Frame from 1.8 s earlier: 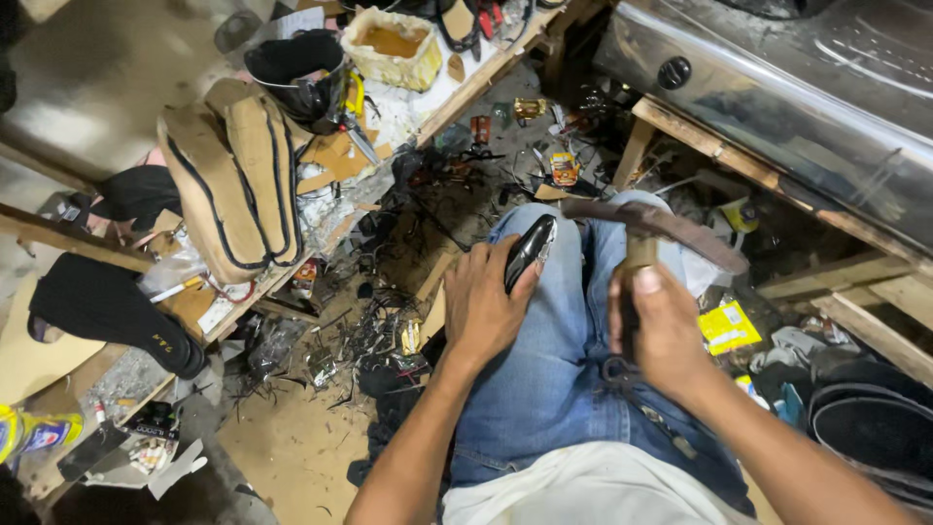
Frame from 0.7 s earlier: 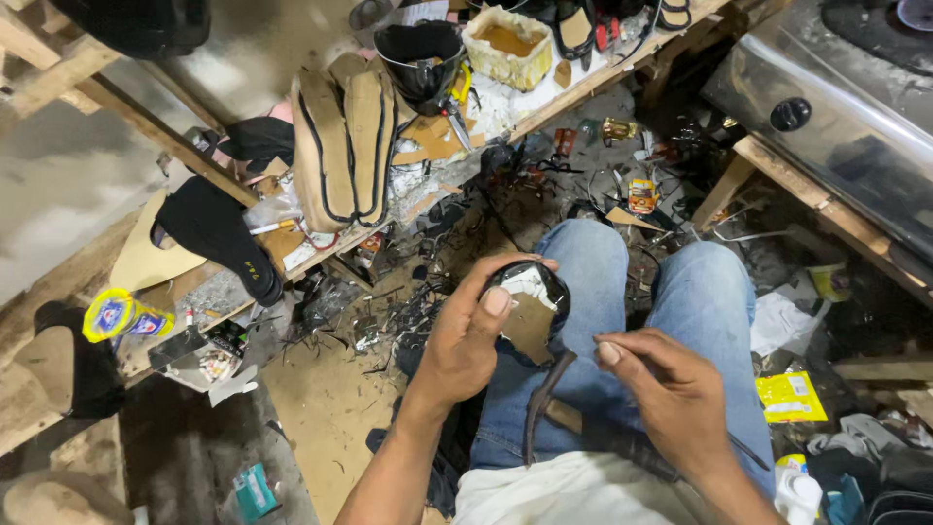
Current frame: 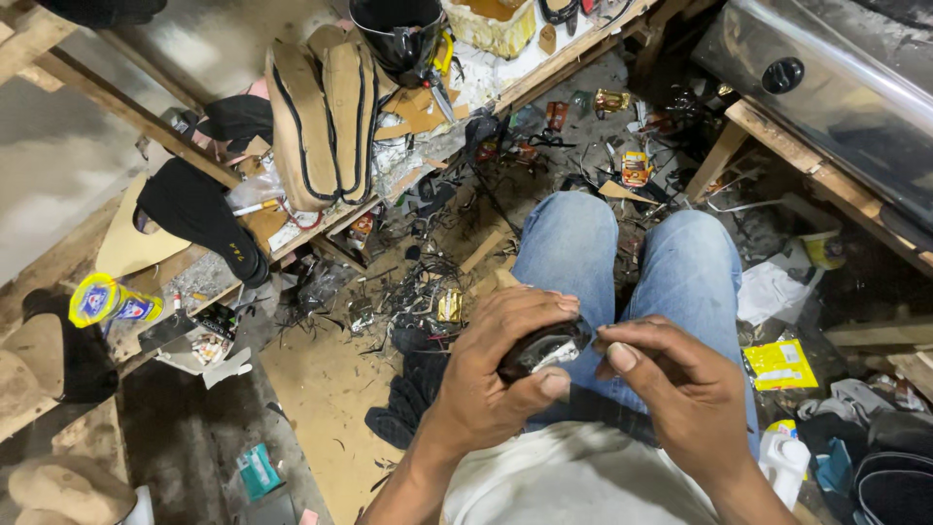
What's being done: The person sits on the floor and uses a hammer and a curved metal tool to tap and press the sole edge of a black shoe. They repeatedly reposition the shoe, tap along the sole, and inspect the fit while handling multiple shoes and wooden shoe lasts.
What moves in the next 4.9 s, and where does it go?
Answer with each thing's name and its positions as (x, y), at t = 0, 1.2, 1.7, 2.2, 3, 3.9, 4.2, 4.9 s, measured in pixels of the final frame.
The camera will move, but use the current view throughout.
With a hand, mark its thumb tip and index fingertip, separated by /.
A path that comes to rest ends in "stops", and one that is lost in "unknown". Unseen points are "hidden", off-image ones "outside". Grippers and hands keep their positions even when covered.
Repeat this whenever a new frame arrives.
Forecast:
black glossy shoe on a wooden last: (545, 350) (595, 296) (594, 302) (576, 265) (563, 260) (559, 317) (577, 251) (540, 258)
left hand: (571, 382)/(566, 311) (610, 328)/(611, 268) (617, 323)/(617, 280) (586, 269)/(585, 232) (568, 258)/(571, 219) (450, 185)/(502, 178) (476, 208)/(571, 195) (480, 216)/(556, 210)
right hand: (620, 357)/(605, 337) (649, 313)/(616, 258) (586, 272)/(570, 230) (621, 273)/(639, 224) (649, 267)/(623, 242) (652, 320)/(591, 326) (673, 345)/(633, 289) (610, 335)/(614, 285)

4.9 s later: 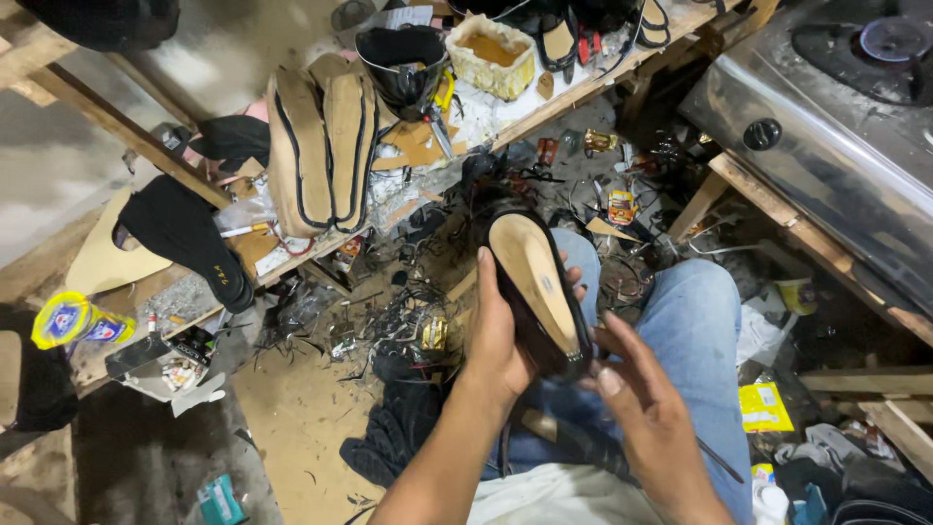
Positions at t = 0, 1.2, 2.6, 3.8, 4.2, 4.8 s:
black glossy shoe on a wooden last: (536, 295) (570, 279) (543, 322) (542, 250) (565, 285) (567, 296)
metal pincers: (714, 455) (714, 455) (714, 455) (676, 363) (594, 363) (604, 376)
left hand: (478, 251)/(553, 248) (491, 251)/(598, 241) (428, 243)/(493, 213) (533, 229)/(541, 196) (567, 327)/(588, 238) (595, 322)/(592, 246)
right hand: (606, 377)/(609, 325) (578, 423)/(637, 307) (618, 391)/(565, 393) (698, 387)/(683, 373) (576, 384)/(568, 369) (590, 384)/(574, 406)

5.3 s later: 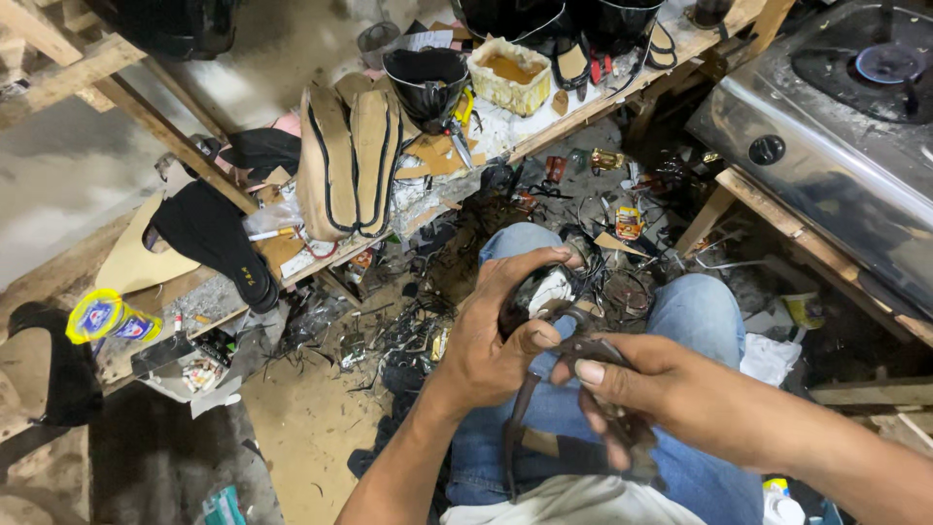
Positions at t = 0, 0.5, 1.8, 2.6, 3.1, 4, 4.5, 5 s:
black glossy shoe on a wooden last: (538, 299) (526, 286) (473, 266) (524, 237) (520, 242) (533, 253) (537, 284) (499, 291)
metal pincers: (595, 365) (577, 332) (545, 203) (630, 272) (591, 276) (566, 386) (560, 490) (560, 490)
left hand: (555, 335)/(560, 252) (535, 313)/(539, 237) (413, 218)/(433, 197) (461, 174)/(492, 164) (470, 185)/(496, 175) (496, 213)/(500, 180) (424, 204)/(481, 171) (431, 260)/(538, 254)
right hand: (586, 370)/(563, 389) (564, 355)/(564, 372) (530, 224)/(529, 220) (591, 290)/(609, 255) (586, 286)/(602, 276) (575, 412)/(572, 383) (688, 390)/(611, 380) (565, 408)/(561, 338)

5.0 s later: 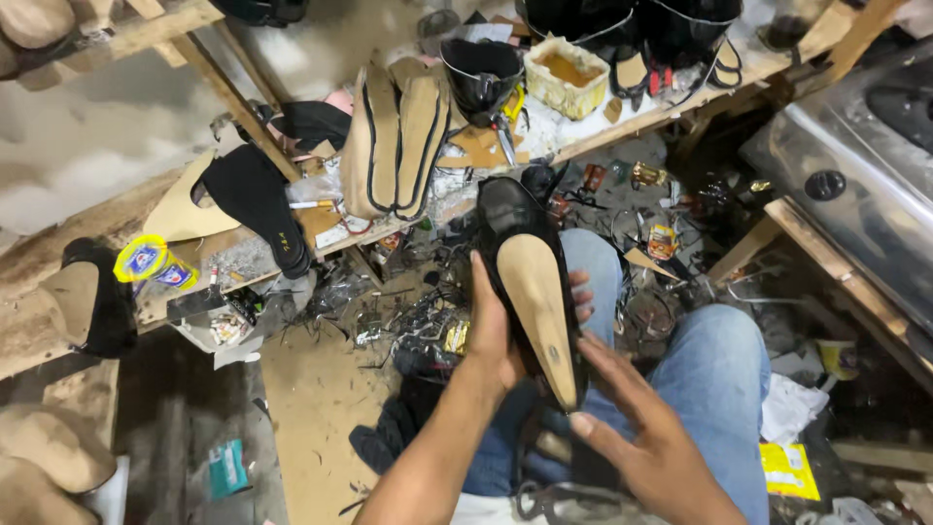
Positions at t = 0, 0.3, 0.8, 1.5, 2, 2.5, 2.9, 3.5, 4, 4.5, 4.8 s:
black glossy shoe on a wooden last: (531, 292) (704, 291) (662, 393) (638, 396) (629, 400) (631, 399) (629, 397) (625, 394) (625, 392) (622, 395) (635, 384)
tan cardboard strip: hidden hidden hidden hidden hidden hidden hidden hidden hidden (435, 118) (467, 104)
left hand: (468, 252)/(575, 260) (680, 348)/(655, 263) (591, 399)/(599, 368) (496, 175)/(485, 156) (456, 122)/(457, 130) (476, 140)/(469, 144) (484, 180)/(469, 150) (452, 110)/(445, 112) (456, 164)/(458, 152) (405, 105)/(409, 81) (426, 137)/(402, 108)
right hand: (582, 418)/(587, 348) (756, 379)/(781, 357) (748, 376)/(746, 363) (680, 374)/(677, 364) (667, 376)/(663, 363) (669, 379)/(667, 364) (666, 378)/(665, 362) (660, 375)/(657, 359) (661, 372)/(659, 357) (660, 372)/(658, 357) (669, 338)/(671, 315)

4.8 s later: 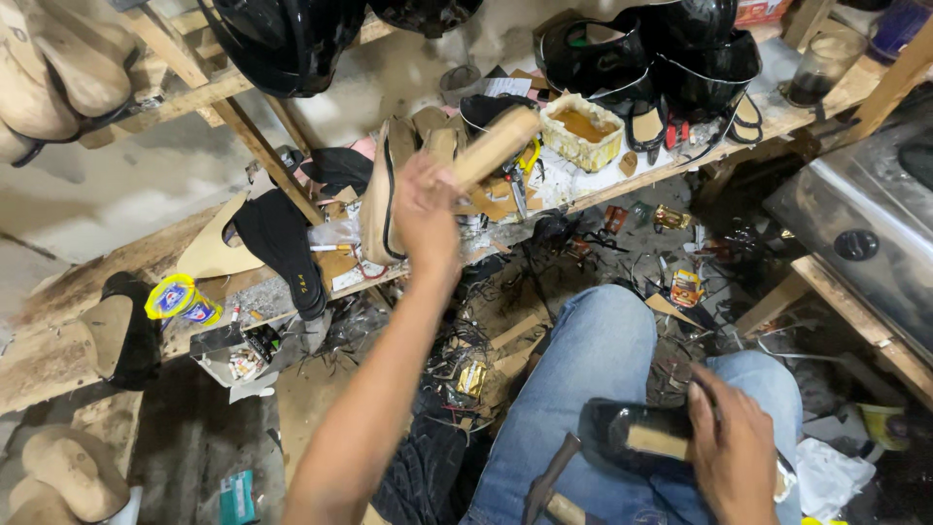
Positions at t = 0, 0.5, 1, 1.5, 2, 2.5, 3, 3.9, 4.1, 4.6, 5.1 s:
black glossy shoe on a wooden last: (656, 440) (700, 418) (681, 369) (692, 385) (703, 391) (689, 390) (709, 386) stops
cobbler's hammer with wrapped handle: (566, 508) (566, 508) (566, 508) (566, 508) (566, 508) (566, 508) (568, 508) (714, 441) (751, 407) (782, 447) (762, 475)
tan cardboard strip: (488, 150) (788, 378) (825, 390) (671, 379) (698, 393) (694, 392) (708, 387) (710, 378) (701, 372) (707, 381) (713, 384)
left hand: (447, 181)/(425, 153) (678, 427)/(687, 335) (637, 398)/(643, 322) (646, 416)/(632, 334) (651, 368)/(633, 336) (651, 370)/(634, 336) (644, 357)/(641, 331) (642, 341)/(639, 325) (644, 341)/(644, 322) (639, 346)/(641, 325) (646, 351)/(647, 326)
right hand: (693, 392)/(696, 367) (804, 377)/(779, 350) (860, 393)/(849, 378) (682, 384)/(674, 365) (704, 404)/(751, 349) (786, 323)/(843, 298) (588, 485)/(599, 480) (699, 445)/(730, 438) (763, 451)/(747, 456) (800, 469)/(754, 463) (760, 489)/(739, 493)

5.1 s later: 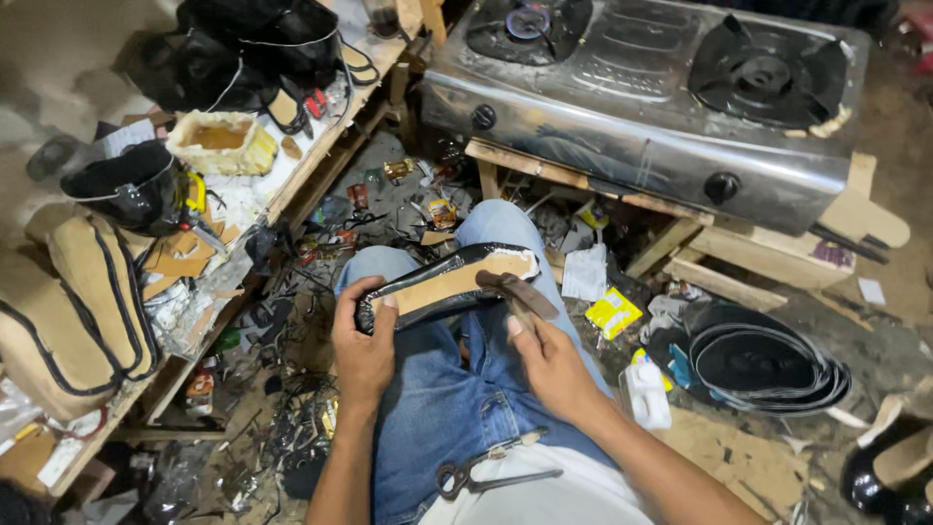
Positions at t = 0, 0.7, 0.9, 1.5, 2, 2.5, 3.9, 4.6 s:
black glossy shoe on a wooden last: (445, 286) (456, 274) (459, 277) (450, 240) (427, 295) (403, 268) (350, 251) outside
cobbler's hammer with wrapped handle: (523, 316) (502, 309) (493, 389) (461, 465) (461, 465) (461, 465) (461, 465) hidden
tan cardboard strip: (449, 284) (459, 274) (462, 274) (445, 224) hidden hidden hidden hidden
left hand: (390, 298)/(381, 279) (463, 311)/(425, 254) (457, 324)/(426, 253) (468, 296)/(417, 215) (370, 252)/(438, 251) (325, 257)/(416, 225) (330, 295)/(331, 264) outside
right hand: (518, 328)/(516, 341) (502, 319)/(498, 338) (498, 397)/(500, 392) (483, 398)/(480, 369) (448, 386)/(459, 297) (461, 382)/(480, 292) (447, 262)/(419, 254) (415, 285)/(422, 286)

